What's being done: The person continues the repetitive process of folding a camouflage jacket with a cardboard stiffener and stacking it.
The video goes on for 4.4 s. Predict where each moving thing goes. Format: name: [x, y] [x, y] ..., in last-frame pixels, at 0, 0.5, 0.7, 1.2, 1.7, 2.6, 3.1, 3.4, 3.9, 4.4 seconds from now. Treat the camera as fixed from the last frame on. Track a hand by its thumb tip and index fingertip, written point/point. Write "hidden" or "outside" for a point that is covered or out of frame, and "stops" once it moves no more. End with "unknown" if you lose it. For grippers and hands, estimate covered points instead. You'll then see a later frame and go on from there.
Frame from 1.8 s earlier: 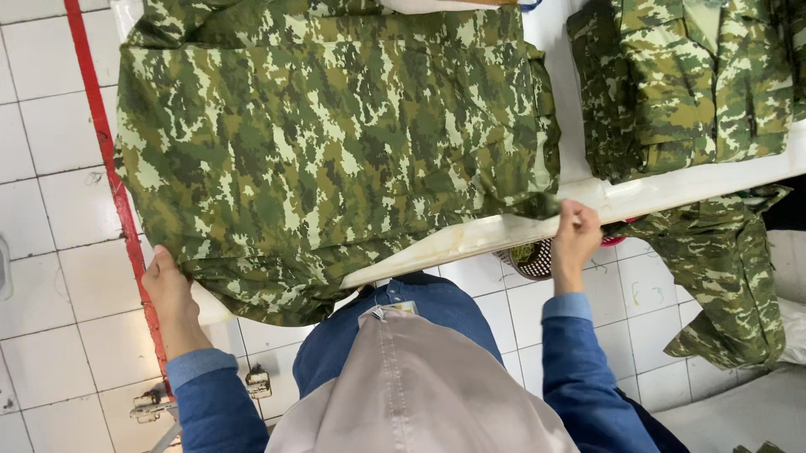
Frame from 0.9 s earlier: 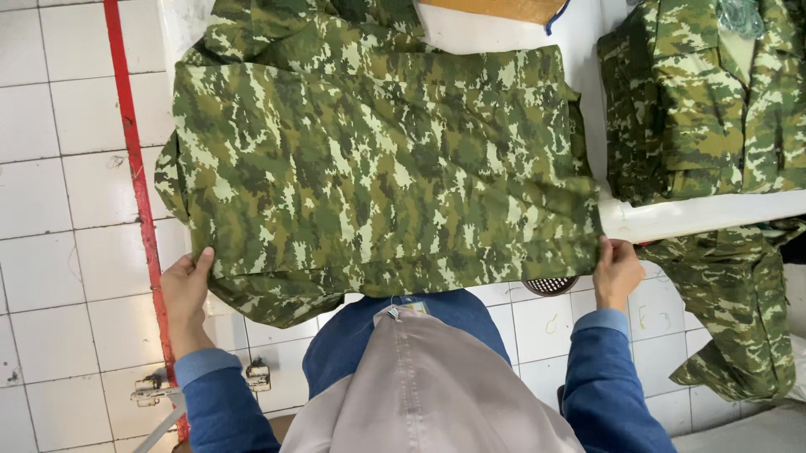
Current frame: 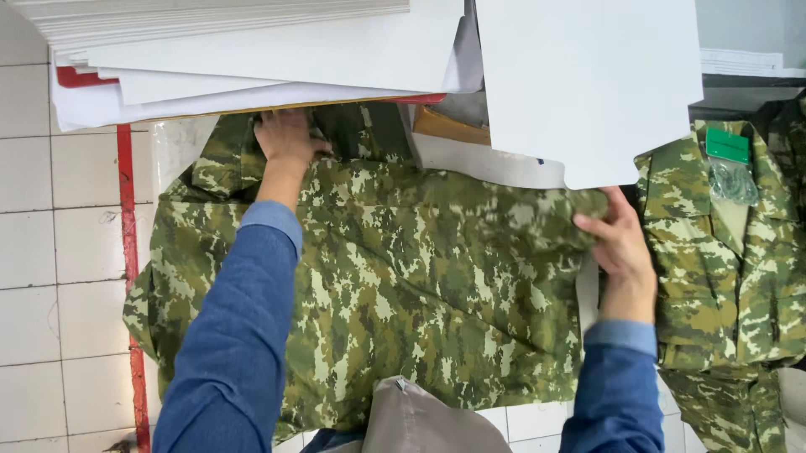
camouflage jacket: [378, 283] [369, 258] [363, 268] [332, 289] [284, 392] [284, 392] [284, 392] [284, 392] [284, 392] [324, 416]
white cardboard stiffener: [589, 82] [589, 82] [589, 82] [589, 82] [589, 82] outside [489, 181] [423, 298] [343, 279] [299, 277]
left hand: [329, 150]/[295, 119] [318, 131]/[279, 137] [289, 107]/[273, 105] [267, 235]/[243, 205] [228, 351]/[199, 318] [293, 407]/[255, 382] [282, 414]/[274, 382] [321, 396]/[323, 380] [173, 363]/[150, 351] [123, 365]/[112, 345]
right hand: [573, 225]/[587, 188] [546, 178]/[567, 158] [565, 183]/[580, 162] [417, 246]/[437, 222] [436, 310]/[457, 279] [574, 217]/[579, 184] [387, 369]/[382, 357] [393, 367]/[401, 344] [396, 374]/[406, 347] [338, 386]/[354, 352]

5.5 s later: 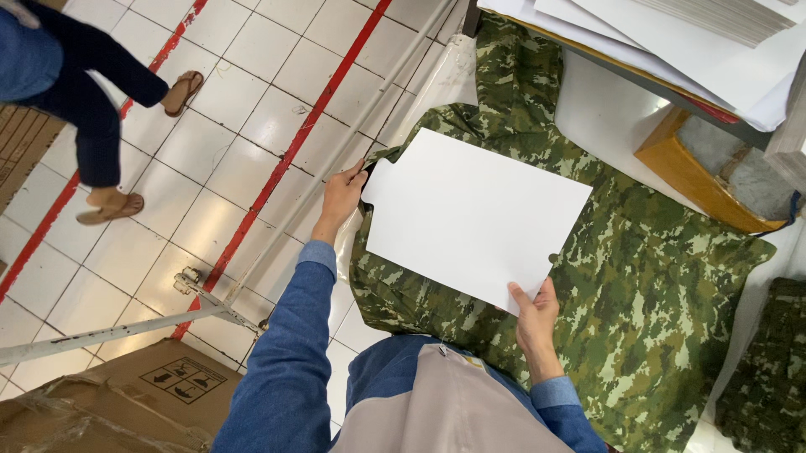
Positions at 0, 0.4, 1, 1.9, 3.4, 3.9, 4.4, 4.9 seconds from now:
camouflage jacket: [573, 264] [568, 264] [558, 253] [570, 255] [578, 246] [587, 245] [602, 248] [577, 229]
white cardboard stiffener: [476, 216] [468, 217] [452, 217] [450, 208] [434, 157] stops
left hand: [367, 178]/[364, 166] [389, 194]/[374, 168] [370, 235]/[358, 252] [393, 314]/[382, 310] [441, 199]/[432, 170] [431, 201]/[419, 202] [435, 196]/[423, 198] [423, 194]/[413, 198]
right hand: [514, 288]/[529, 274] [501, 288]/[517, 275] [497, 282]/[516, 255] [482, 282]/[504, 254] [523, 259]/[537, 254] [600, 371]/[610, 354] [724, 351]/[768, 348] [704, 315]/[724, 311]

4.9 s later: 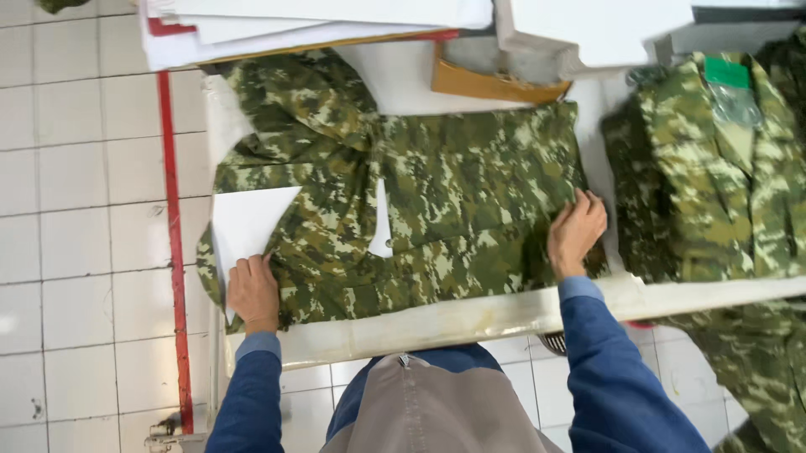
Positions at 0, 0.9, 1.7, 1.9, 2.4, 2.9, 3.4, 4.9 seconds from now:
camouflage jacket: [403, 214] [402, 223] [401, 223] [387, 213] [413, 253] [410, 252] [403, 242] [387, 273]
left hand: [267, 259]/[259, 268] [273, 261]/[285, 246] [280, 258]/[287, 224] [284, 258]/[290, 222] [284, 286]/[273, 255] [316, 239]/[255, 207] [312, 245]/[256, 207] [315, 251]/[263, 221]
right hand: [560, 206]/[572, 193] [553, 240]/[539, 228] [379, 120]/[399, 99] [309, 90]/[342, 79] [384, 347]/[390, 317] [390, 362]/[404, 350] [524, 155]/[563, 154] [581, 415]/[552, 392]

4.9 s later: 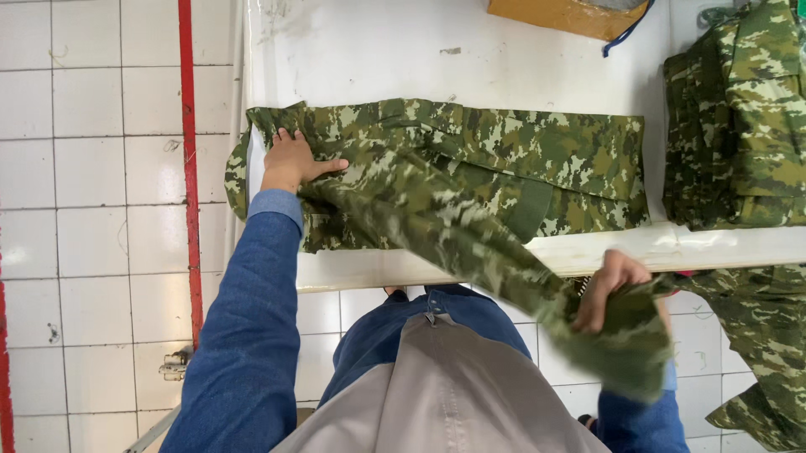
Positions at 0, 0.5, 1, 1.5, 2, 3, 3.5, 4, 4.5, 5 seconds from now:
camouflage jacket: [435, 182] [441, 181] [439, 185] [466, 209] [447, 191] [445, 193] [438, 188] [410, 216] [427, 209] [427, 192]
left hand: [350, 167]/[295, 136] [317, 223]/[303, 140] [320, 223]/[305, 144] [368, 216]/[350, 183] [344, 199]/[348, 200] [352, 199]/[338, 201] [345, 211]/[329, 216] [334, 213]/[329, 210] [302, 195]/[291, 193] [417, 225]/[405, 174]
right hand: [646, 314]/[614, 294] [573, 178]/[570, 182] [550, 165]/[570, 149] [535, 207]/[539, 193] [361, 242]/[372, 236] outside [353, 197]/[346, 195] [325, 194]/[322, 203] [414, 168]/[413, 159] [585, 206]/[646, 215]

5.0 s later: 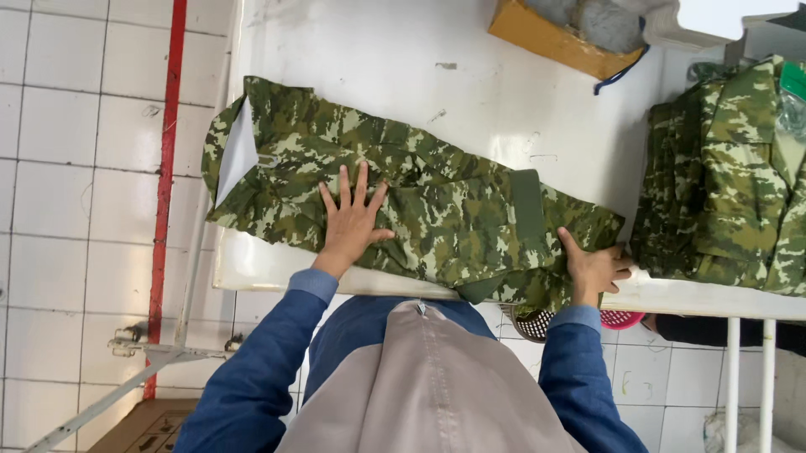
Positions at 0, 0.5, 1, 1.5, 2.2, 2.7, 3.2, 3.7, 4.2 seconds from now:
camouflage jacket: [409, 201] [411, 185] [318, 184] [402, 164] [435, 176] [436, 173] [436, 179] [436, 177] [437, 170]
left hand: [394, 235]/[388, 183] [395, 207]/[410, 187] [373, 251]/[372, 249] [357, 244]/[357, 241] [377, 233]/[365, 247] [385, 194]/[377, 188] [390, 188]/[382, 205] [416, 161]/[401, 188] [406, 119]/[382, 121]
right hand: [561, 236]/[618, 253] [588, 191]/[590, 159] [260, 163]/[250, 127] [469, 224]/[482, 224] [486, 240]/[500, 250] [475, 167]/[495, 166] [477, 178]/[486, 196] [457, 166]/[464, 168] [492, 129]/[502, 128]

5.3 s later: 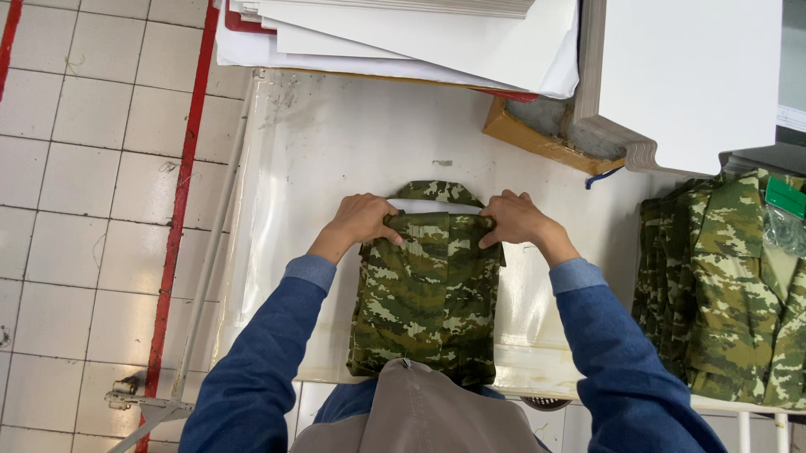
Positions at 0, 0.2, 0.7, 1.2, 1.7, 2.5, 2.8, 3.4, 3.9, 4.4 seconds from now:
camouflage jacket: [426, 283] [426, 287] [425, 276] [464, 295] [483, 288] [468, 296] [468, 294] [463, 290] [467, 300] [432, 310]
small clear plastic clip: hidden hidden hidden hidden hidden [470, 266] [386, 277] [379, 278] [371, 284] hidden
small clear plastic clip: hidden hidden hidden hidden hidden [489, 253] [489, 253] [489, 253] [489, 253] [449, 254]
left hand: [402, 246]/[393, 222] [430, 238]/[410, 219] [386, 223]/[379, 209] [398, 286]/[378, 286] [405, 285]/[383, 286] [391, 288]/[376, 283] [381, 288]/[379, 284] [381, 290]/[381, 283] [381, 294]/[378, 288] [366, 296]/[355, 280]
right hand: [477, 254]/[483, 228] [442, 244]/[453, 213] [462, 221]/[484, 227] [465, 191]/[466, 208] [579, 143]/[588, 130] [474, 280]/[475, 277] [395, 283]/[390, 276] [386, 281]/[385, 271] [382, 290]/[385, 294] [448, 271]/[452, 260]

